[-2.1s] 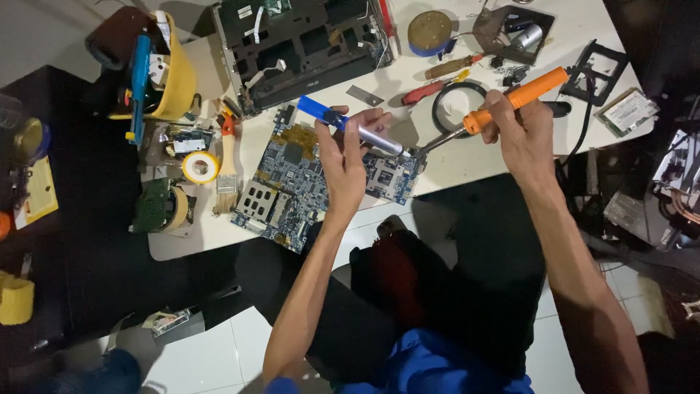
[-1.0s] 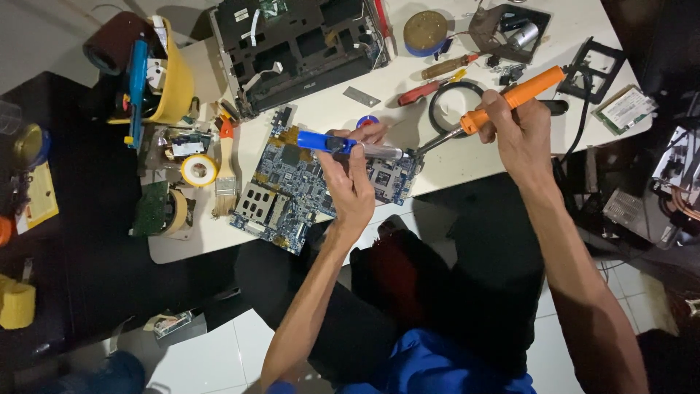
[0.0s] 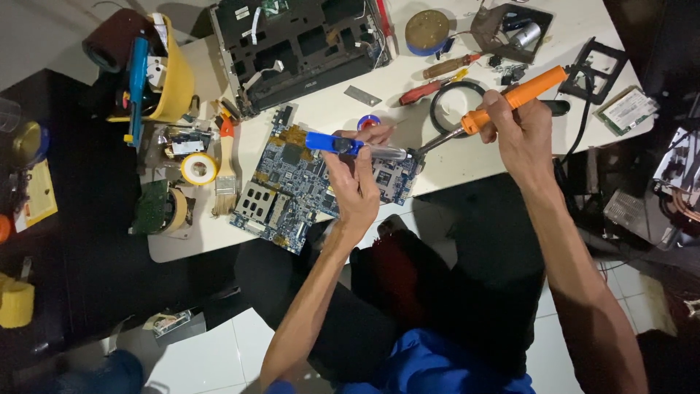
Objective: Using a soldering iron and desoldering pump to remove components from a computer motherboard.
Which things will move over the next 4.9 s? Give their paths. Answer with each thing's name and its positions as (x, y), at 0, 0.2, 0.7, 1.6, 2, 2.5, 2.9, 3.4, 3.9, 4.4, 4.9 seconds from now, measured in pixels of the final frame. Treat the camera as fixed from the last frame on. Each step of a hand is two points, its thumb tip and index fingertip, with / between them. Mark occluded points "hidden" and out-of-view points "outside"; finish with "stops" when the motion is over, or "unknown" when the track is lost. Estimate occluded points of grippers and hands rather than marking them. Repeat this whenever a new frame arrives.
blue and silver desoldering pump: (357, 148) (360, 150) (364, 155) (325, 167) (329, 167) (324, 142) (322, 141) (318, 137) (318, 132) (317, 131) (331, 129)
left hand: (367, 149)/(354, 137) (365, 152)/(358, 141) (374, 159)/(364, 150) (280, 144)/(319, 181) (307, 148)/(322, 159) (314, 130)/(313, 114) (308, 129)/(307, 109) (307, 126)/(319, 106) (306, 127)/(324, 107) (305, 132)/(321, 114) (318, 127)/(332, 115)
right hand: (490, 96)/(482, 110) (488, 96)/(481, 110) (491, 94)/(482, 113) (504, 87)/(492, 105) (499, 90)/(488, 110) (493, 90)/(484, 108) stops

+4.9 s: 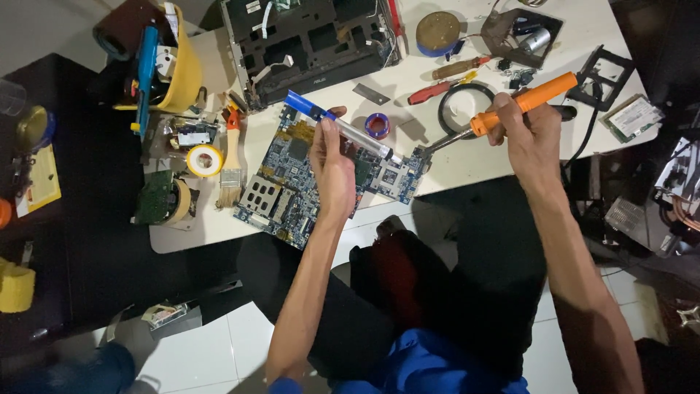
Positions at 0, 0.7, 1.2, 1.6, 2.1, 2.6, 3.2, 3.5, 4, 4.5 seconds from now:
blue and silver desoldering pump: (340, 126) (352, 124) (354, 126) (346, 144) (350, 147) (372, 177) (380, 178) (380, 179) (385, 182) (331, 168)
left hand: (328, 124)/(342, 112) (348, 126)/(358, 112) (352, 129)/(360, 113) (353, 146)/(353, 134) (358, 150)/(358, 137) (384, 178)/(383, 164) (391, 178)/(389, 165) (396, 180)/(391, 169) (398, 184)/(391, 172) (324, 174)/(336, 155)
right hand: (501, 95)/(492, 115) (499, 98)/(490, 115) (499, 99)/(489, 117) (497, 99)/(489, 119) (497, 98)/(488, 117) (497, 98)/(487, 119) (498, 99)/(489, 118) (496, 99)/(489, 115) (504, 99)/(494, 118) (519, 92)/(505, 110)

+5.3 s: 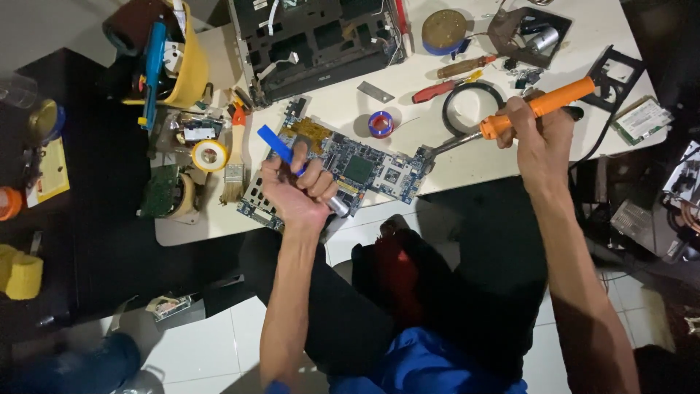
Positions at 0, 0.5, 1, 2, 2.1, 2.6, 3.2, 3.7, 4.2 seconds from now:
orange soldering iron: (512, 117) (515, 151) (501, 162) (501, 165) (499, 167) (470, 211) stops
blue and silver desoldering pump: (303, 171) (352, 97) (363, 95) (364, 99) (364, 99) (361, 100) (362, 101) (364, 97) (385, 90)
left hand: (281, 153)/(293, 173) (344, 80)/(357, 64) (355, 80)/(364, 65) (356, 86)/(366, 69) (354, 87)/(366, 69) (351, 88)/(363, 71) (352, 87)/(363, 72) (357, 86)/(366, 68) (387, 83)/(398, 62)
right hand: (514, 97)/(501, 115) (511, 146)/(512, 140) (493, 160)/(497, 152) (492, 163)/(496, 153) (490, 169)/(496, 156) (461, 213)/(464, 200) stops

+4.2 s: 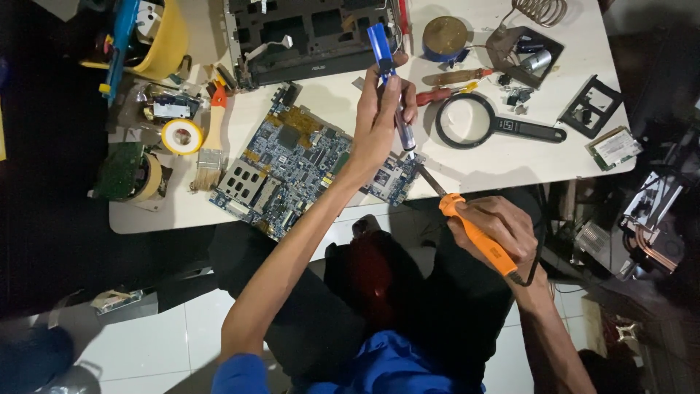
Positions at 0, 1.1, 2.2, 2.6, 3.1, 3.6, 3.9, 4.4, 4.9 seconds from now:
orange soldering iron: (465, 219) (465, 220) (501, 195) (483, 201) (480, 202) (472, 208) (482, 209) (545, 119) (581, 126)
blue and silver desoldering pump: (392, 89) (398, 89) (337, 119) (335, 113) (352, 106) (357, 110) (356, 109) (374, 157) (374, 155)
left hand: (395, 81)/(408, 61) (406, 85)/(416, 74) (320, 88)/(333, 131) (319, 91)/(345, 102) (348, 90)/(358, 75) (354, 94)/(364, 77) (350, 93)/(364, 76) (377, 200)/(380, 153) (369, 203)/(380, 148)
right hand: (451, 219)/(461, 208) (451, 219)/(460, 208) (499, 193)/(502, 183) (481, 203)/(487, 188) (476, 202)/(481, 192) (465, 206)/(474, 197) (476, 210)/(484, 202) (565, 115)/(566, 109) (557, 159)/(566, 126)

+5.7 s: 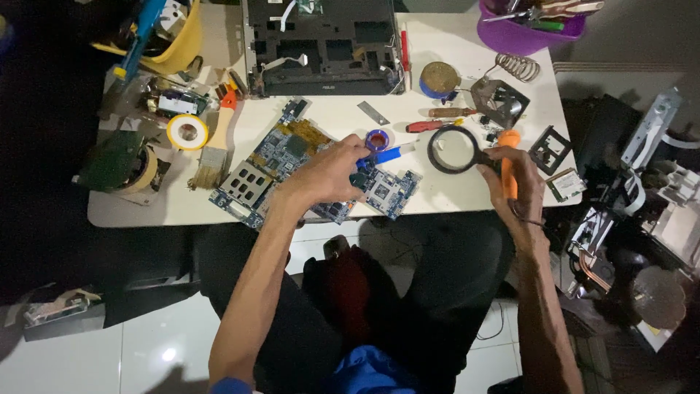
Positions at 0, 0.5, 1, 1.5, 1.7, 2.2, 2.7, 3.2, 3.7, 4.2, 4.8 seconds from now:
orange soldering iron: (509, 148) (493, 198) (497, 213) (489, 215) (487, 214) (494, 222) (507, 222) (529, 221) (526, 214) (511, 212) (506, 221)
blue and silver desoldering pump: (372, 160) (363, 154) (360, 155) (361, 155) (360, 154) (374, 171) (376, 164) (380, 158) (379, 158) (377, 151) (387, 157)
black magnifying glass: (472, 155) (448, 198) (448, 206) (440, 209) (439, 207) (437, 214) (449, 216) (461, 212) (460, 205) (448, 202) (448, 212)
left hand: (363, 200)/(369, 153) (357, 201)/(361, 155) (351, 197)/(360, 157) (355, 200)/(364, 158) (351, 197)/(362, 158) (372, 211)/(385, 169) (371, 204)/(383, 163) (381, 199)/(382, 154) (375, 201)/(380, 150) (379, 203)/(380, 153) (385, 209)/(386, 162)
right hand: (474, 158)/(491, 152) (455, 205)/(466, 217) (450, 207)/(471, 216) (440, 221)/(465, 213) (444, 219)/(470, 216) (452, 230)/(482, 227) (473, 229)/(486, 210) (533, 228)/(549, 250) (486, 238)/(499, 245) (491, 212)/(489, 211) (471, 270)/(472, 233)

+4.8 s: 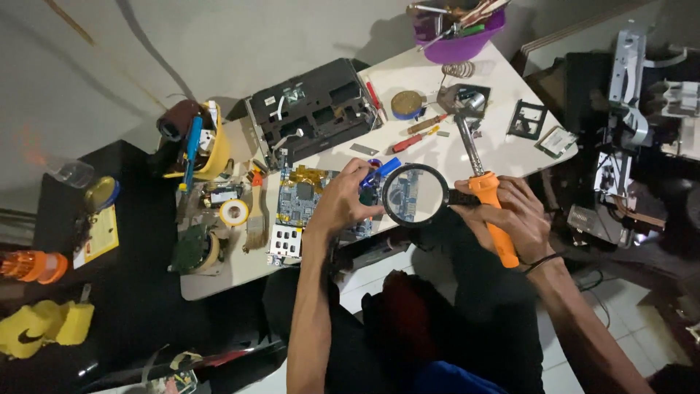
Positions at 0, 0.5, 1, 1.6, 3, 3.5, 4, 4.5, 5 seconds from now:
right hand: (471, 235)/(463, 207) (470, 220)/(463, 205) (467, 219)/(468, 214) (485, 226)/(484, 222) (479, 212)/(488, 215) (470, 209)/(482, 216) (478, 205)/(486, 211) (475, 207)/(484, 213) (467, 203)/(481, 209)

